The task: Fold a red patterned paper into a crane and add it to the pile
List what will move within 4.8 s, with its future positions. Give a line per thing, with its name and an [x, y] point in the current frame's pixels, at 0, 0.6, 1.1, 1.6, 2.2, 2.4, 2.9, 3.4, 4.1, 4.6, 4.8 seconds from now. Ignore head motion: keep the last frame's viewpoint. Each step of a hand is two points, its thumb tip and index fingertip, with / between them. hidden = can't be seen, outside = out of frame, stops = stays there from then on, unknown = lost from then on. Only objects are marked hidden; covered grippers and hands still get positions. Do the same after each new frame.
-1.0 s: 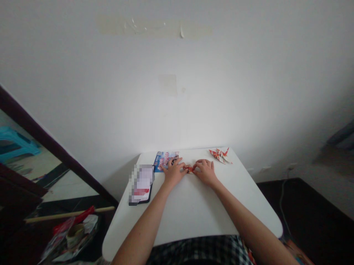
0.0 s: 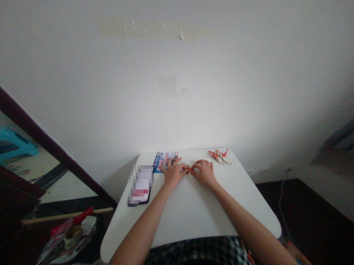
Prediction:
left hand: [187, 171]/[186, 169] [185, 171]/[185, 169] [184, 171]/[186, 168] [185, 172]/[186, 170] [185, 172]/[185, 172] [185, 172]/[186, 171] [187, 171]/[186, 172] [187, 172]/[185, 172] [186, 174]/[187, 171] [190, 176]/[190, 176] [192, 179]/[192, 177]
right hand: [191, 172]/[191, 170] [191, 172]/[191, 170] [191, 172]/[191, 170] [191, 172]/[191, 170] [191, 172]/[191, 170] [191, 172]/[191, 170] [191, 172]/[191, 170] [191, 172]/[191, 170] [192, 171]/[190, 169] [195, 167]/[193, 165] [196, 166]/[195, 163]

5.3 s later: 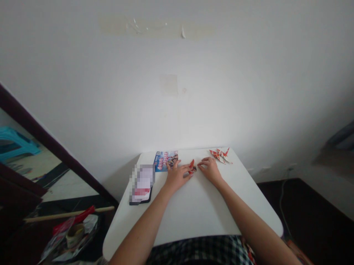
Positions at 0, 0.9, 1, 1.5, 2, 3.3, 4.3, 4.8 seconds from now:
right hand: [199, 166]/[197, 165] [197, 168]/[196, 168] [197, 167]/[196, 167] [197, 165]/[195, 164] [196, 161]/[195, 160] [196, 159]/[194, 159] [196, 159]/[194, 159] [195, 163]/[194, 160]

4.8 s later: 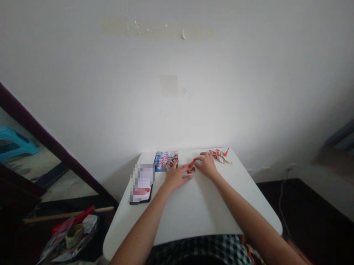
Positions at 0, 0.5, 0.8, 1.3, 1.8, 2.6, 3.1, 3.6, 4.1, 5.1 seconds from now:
left hand: [192, 177]/[192, 168] [192, 177]/[192, 169] [191, 177]/[192, 169] [191, 175]/[191, 170] [191, 177]/[191, 171] [192, 177]/[192, 170] [191, 175]/[191, 170] [191, 174]/[190, 171] [189, 173]/[189, 170] [188, 169]/[188, 172]
right hand: [195, 163]/[194, 160] [195, 169]/[194, 161] [195, 170]/[195, 162] [196, 171]/[194, 171] [196, 164]/[195, 164] [198, 160]/[196, 160] [195, 171]/[191, 169] [194, 172]/[192, 171] [194, 171]/[192, 171] [193, 168]/[195, 170]

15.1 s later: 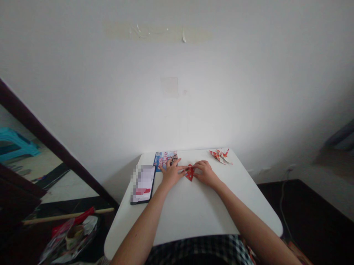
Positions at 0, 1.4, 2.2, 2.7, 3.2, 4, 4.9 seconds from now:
right hand: [193, 174]/[190, 168] [198, 173]/[192, 173] [196, 173]/[194, 175] [195, 170]/[194, 172] [196, 169]/[195, 170] [196, 166]/[194, 166] [196, 169]/[193, 167]

